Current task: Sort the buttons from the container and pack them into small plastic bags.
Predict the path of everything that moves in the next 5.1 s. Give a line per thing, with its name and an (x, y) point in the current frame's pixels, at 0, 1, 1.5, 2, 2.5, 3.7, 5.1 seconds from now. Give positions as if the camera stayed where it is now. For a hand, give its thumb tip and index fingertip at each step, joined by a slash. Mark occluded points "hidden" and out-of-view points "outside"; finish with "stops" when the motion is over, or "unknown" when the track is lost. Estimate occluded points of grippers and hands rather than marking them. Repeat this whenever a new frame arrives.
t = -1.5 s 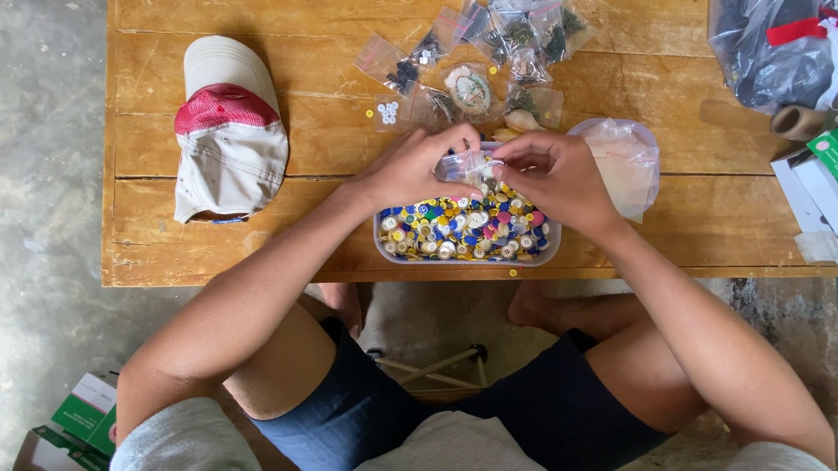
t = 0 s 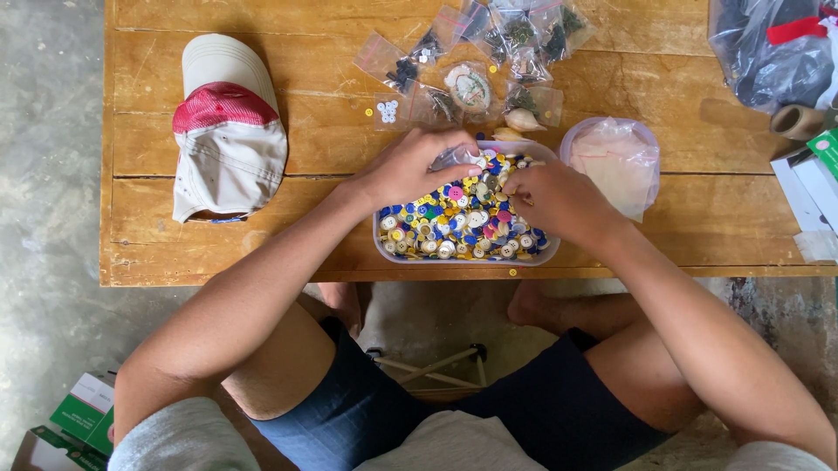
small clear zip bag: (457, 160) (466, 159) (453, 131) (450, 134) (453, 129) (452, 143) (450, 133)
left hand: (473, 169)/(480, 154) (478, 178)/(476, 139) (458, 120)/(467, 118) (448, 117)/(464, 119) (463, 142)/(469, 126) (467, 161)/(465, 138) (456, 143)/(460, 123)
right hand: (517, 199)/(508, 190) (498, 158)/(492, 153) (497, 151)/(490, 146) (484, 162)/(480, 159) (500, 151)/(495, 142) (520, 176)/(514, 166) (487, 176)/(464, 167)

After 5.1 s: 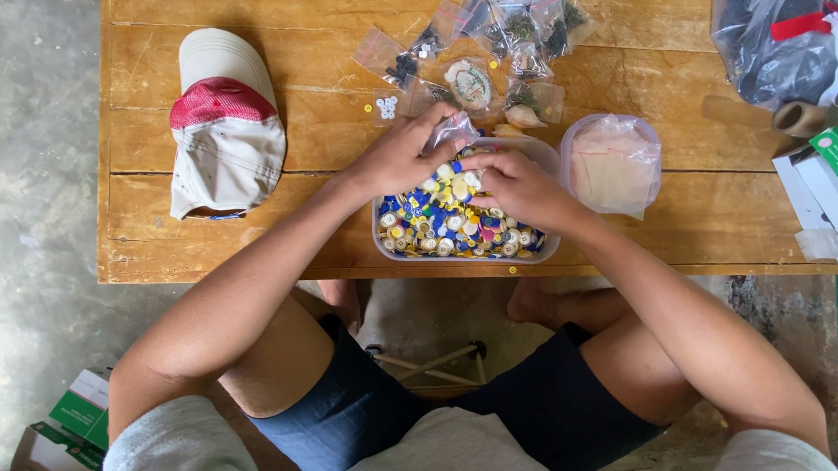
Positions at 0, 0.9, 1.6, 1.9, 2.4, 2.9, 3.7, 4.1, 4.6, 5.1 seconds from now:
small clear zip bag: (452, 133) (449, 125) (442, 229) (449, 215) (452, 200) (448, 177) (440, 145) (436, 143) (451, 148) (442, 148)
left hand: (459, 143)/(462, 123) (472, 148)/(459, 105) (441, 256)/(449, 234) (453, 231)/(463, 216) (458, 210)/(475, 203) (456, 186)/(469, 176) (463, 152)/(462, 155) (453, 135)/(459, 146) (461, 162)/(466, 144) (454, 150)/(450, 153)
right hand: (489, 177)/(466, 167) (472, 174)/(461, 166) (496, 253)/(496, 194) (490, 245)/(498, 193) (484, 193)/(497, 173) (469, 190)/(477, 192) (438, 246)/(417, 226) (460, 228)/(459, 217) (495, 219)/(492, 207) (472, 258)/(470, 263)

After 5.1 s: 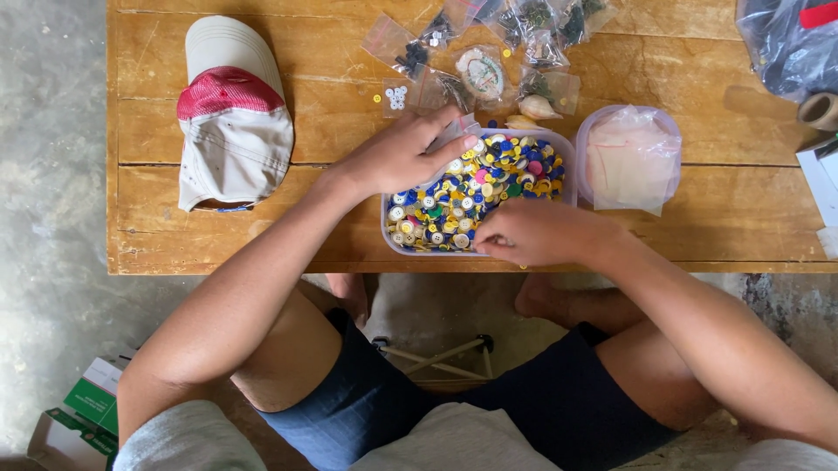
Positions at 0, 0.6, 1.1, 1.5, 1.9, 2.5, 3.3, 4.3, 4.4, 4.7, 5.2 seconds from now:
small clear zip bag: (454, 135) (453, 142) (443, 178) (429, 228) (437, 217) (444, 187) (455, 173) (448, 126) (448, 123) (436, 115) (461, 132)
left hand: (467, 137)/(462, 140) (468, 144)/(459, 145) (467, 173)/(457, 174) (459, 237)/(455, 226) (468, 212)/(459, 204) (474, 170)/(464, 158) (479, 155)/(467, 139) (450, 91)/(480, 102) (447, 90)/(478, 94) (443, 90)/(467, 101) (475, 141)/(490, 131)
right hand: (482, 249)/(480, 254) (468, 203)/(454, 195) (461, 220)/(450, 207) (457, 216)/(458, 233) (453, 242)/(446, 222) (469, 196)/(464, 181) (501, 188)/(473, 183) (462, 212)/(448, 209) (461, 209)/(453, 210) (457, 200)/(450, 204) (496, 147)/(499, 142)

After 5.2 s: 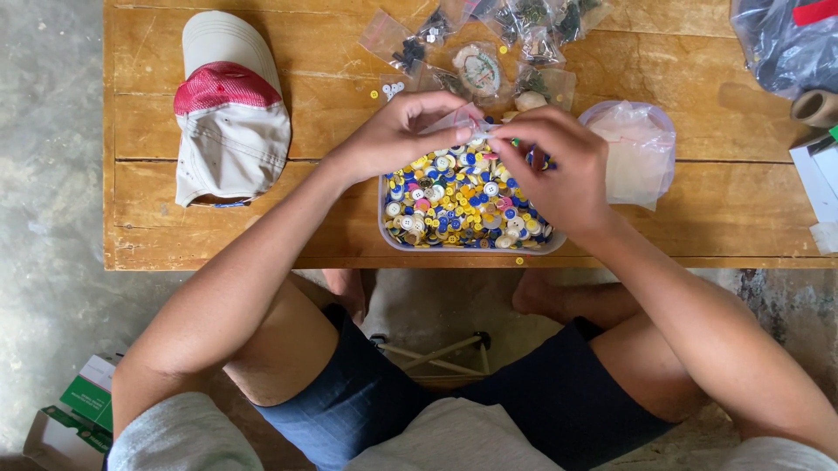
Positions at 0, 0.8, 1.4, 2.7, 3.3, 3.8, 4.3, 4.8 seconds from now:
small clear zip bag: (457, 126) (475, 96) (468, 88) (469, 108) (466, 102) (465, 103) stops
left hand: (471, 135)/(485, 124) (464, 138)/(462, 126) (463, 122)/(461, 119) (462, 139)/(459, 132) stops
right hand: (491, 140)/(494, 135) (512, 135)/(502, 143) (421, 235)/(397, 208) (454, 214)/(458, 211) (405, 265)/(397, 245) (434, 234)/(459, 220) (457, 199)/(470, 199) (424, 243)/(416, 238)

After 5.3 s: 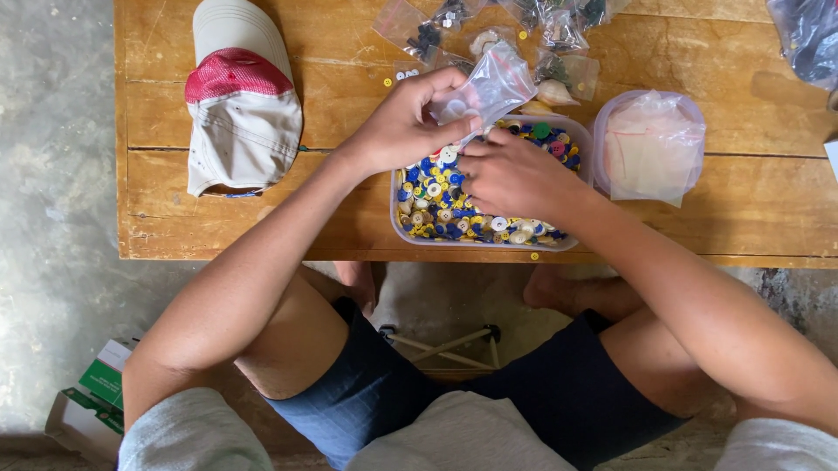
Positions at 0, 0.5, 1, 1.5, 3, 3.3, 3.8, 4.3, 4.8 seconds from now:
small clear zip bag: (487, 89) (490, 87) (473, 73) (446, 56) (484, 107) (483, 119) (468, 95) (458, 70) (458, 67)
white button: hidden hidden hidden hidden (510, 124) (527, 105) hidden hidden hidden
left hand: (480, 122)/(474, 113) (488, 119)/(462, 118) (477, 105)/(473, 96) (463, 81)/(462, 56) (485, 103)/(495, 98) (491, 123)/(499, 105) (469, 94)/(483, 84) (454, 65)/(464, 60) (471, 78)/(459, 55)
right hand: (474, 195)/(485, 195) (479, 183)/(491, 189) (463, 224)/(466, 227) (418, 210)/(402, 175) (514, 131)/(512, 126) (535, 98)/(534, 93) (527, 106)/(530, 99) (462, 202)/(451, 174) (477, 170)/(433, 154)

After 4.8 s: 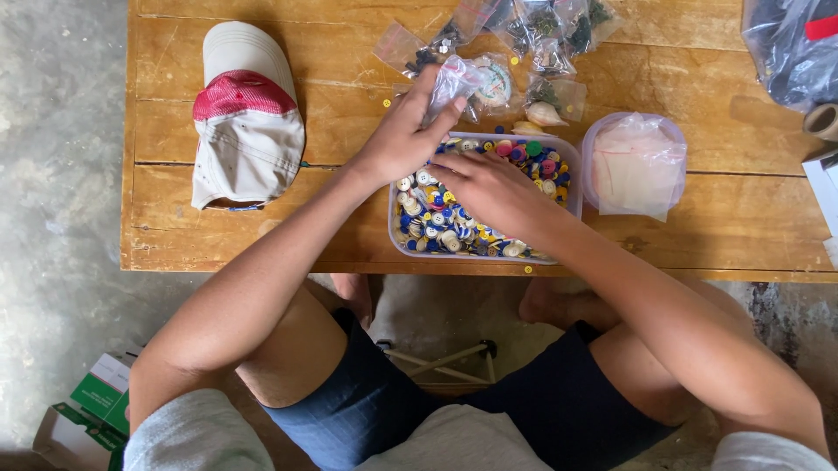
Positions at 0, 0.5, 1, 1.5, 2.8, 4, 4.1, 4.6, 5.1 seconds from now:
small clear zip bag: (453, 89) (449, 91) (452, 99) (458, 103) (466, 146) (456, 92) (451, 90) (411, 74) (403, 116)
left hand: (464, 100)/(454, 79) (461, 103)/(460, 86) (466, 108)/(461, 96) (469, 113)/(466, 98) (480, 142)/(492, 134) (483, 102)/(449, 82) (474, 95)/(441, 88) (401, 64)/(422, 70) (395, 101)/(412, 113)
right hand: (472, 186)/(429, 170) (473, 184)/(478, 188) (488, 176)/(485, 169) (471, 173)/(470, 171) (489, 142)/(484, 140) (489, 168)/(496, 152) (485, 177)/(494, 152) (475, 179)/(466, 167) (465, 184)/(471, 163)

